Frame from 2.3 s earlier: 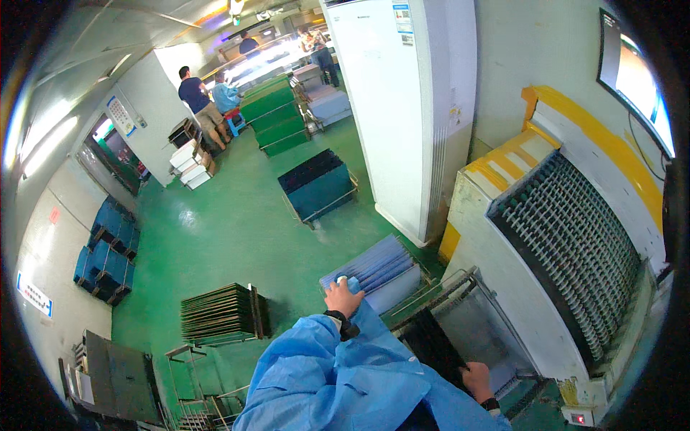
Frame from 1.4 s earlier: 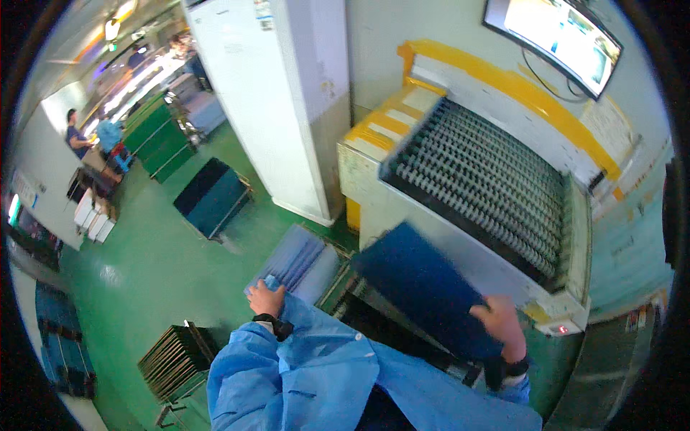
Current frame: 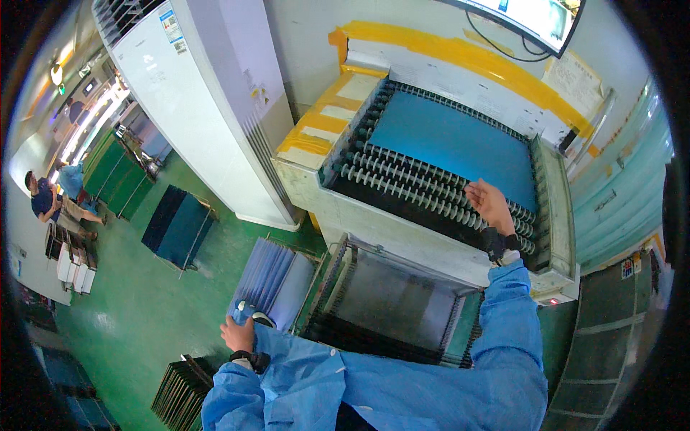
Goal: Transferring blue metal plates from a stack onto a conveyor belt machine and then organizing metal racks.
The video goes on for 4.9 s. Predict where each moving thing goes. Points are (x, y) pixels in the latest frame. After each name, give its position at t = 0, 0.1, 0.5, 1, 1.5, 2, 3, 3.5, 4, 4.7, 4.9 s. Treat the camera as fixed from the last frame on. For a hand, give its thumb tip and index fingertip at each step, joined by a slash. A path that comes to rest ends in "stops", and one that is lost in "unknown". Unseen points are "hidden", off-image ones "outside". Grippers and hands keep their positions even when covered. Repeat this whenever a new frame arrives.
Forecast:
right hand: (480, 181)/(472, 186) (477, 177)/(469, 182) (463, 186)/(456, 190) (396, 311)/(393, 309) (392, 345)/(396, 336) (394, 341)/(396, 336) (395, 341)/(398, 336) (395, 341)/(393, 334) stops

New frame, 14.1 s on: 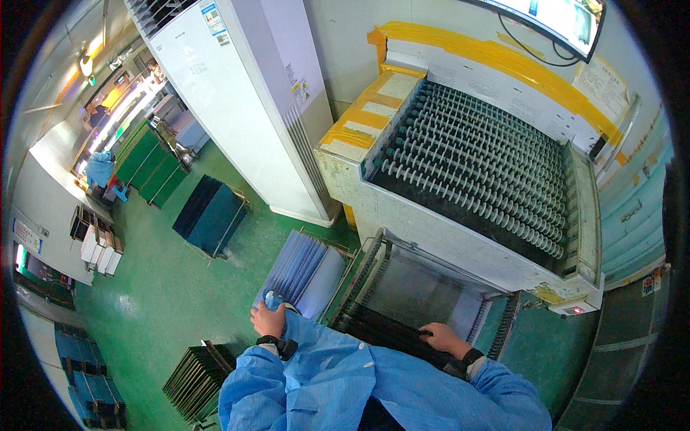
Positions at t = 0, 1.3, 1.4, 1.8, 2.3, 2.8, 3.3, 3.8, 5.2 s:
blue metal plate: hidden hidden hidden hidden hidden (393, 326) (392, 325) (401, 323) (496, 145)
right hand: (420, 339)/(420, 331) (421, 339)/(420, 331) (421, 339)/(420, 331) (420, 339)/(420, 331) (422, 339)/(420, 330) (421, 338)/(421, 330) (428, 338)/(426, 334) (447, 342)/(447, 336) (516, 172)/(513, 175)

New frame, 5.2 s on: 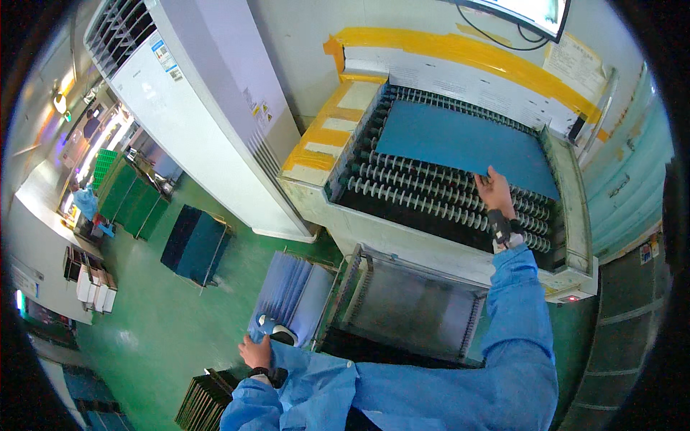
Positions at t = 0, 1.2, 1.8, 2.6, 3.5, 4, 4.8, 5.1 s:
right hand: (491, 167)/(488, 171) (412, 344)/(409, 336) (419, 362)/(421, 349) (420, 354)/(421, 349) (420, 353)/(420, 347) (419, 353)/(421, 347) (424, 354)/(424, 350) (428, 358)/(430, 353)

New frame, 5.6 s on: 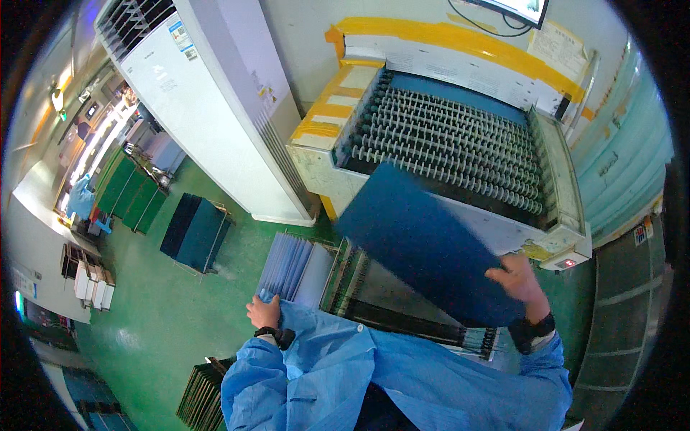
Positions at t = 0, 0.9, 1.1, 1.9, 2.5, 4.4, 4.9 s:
blue metal plate: (429, 246) (457, 135) (453, 132) (451, 106) stops
right hand: (494, 273)/(497, 267) (478, 171)/(479, 171) (476, 166)/(476, 166) (471, 170)/(463, 177) (416, 332)/(414, 320) (420, 328)/(422, 323) (420, 325)/(422, 322)

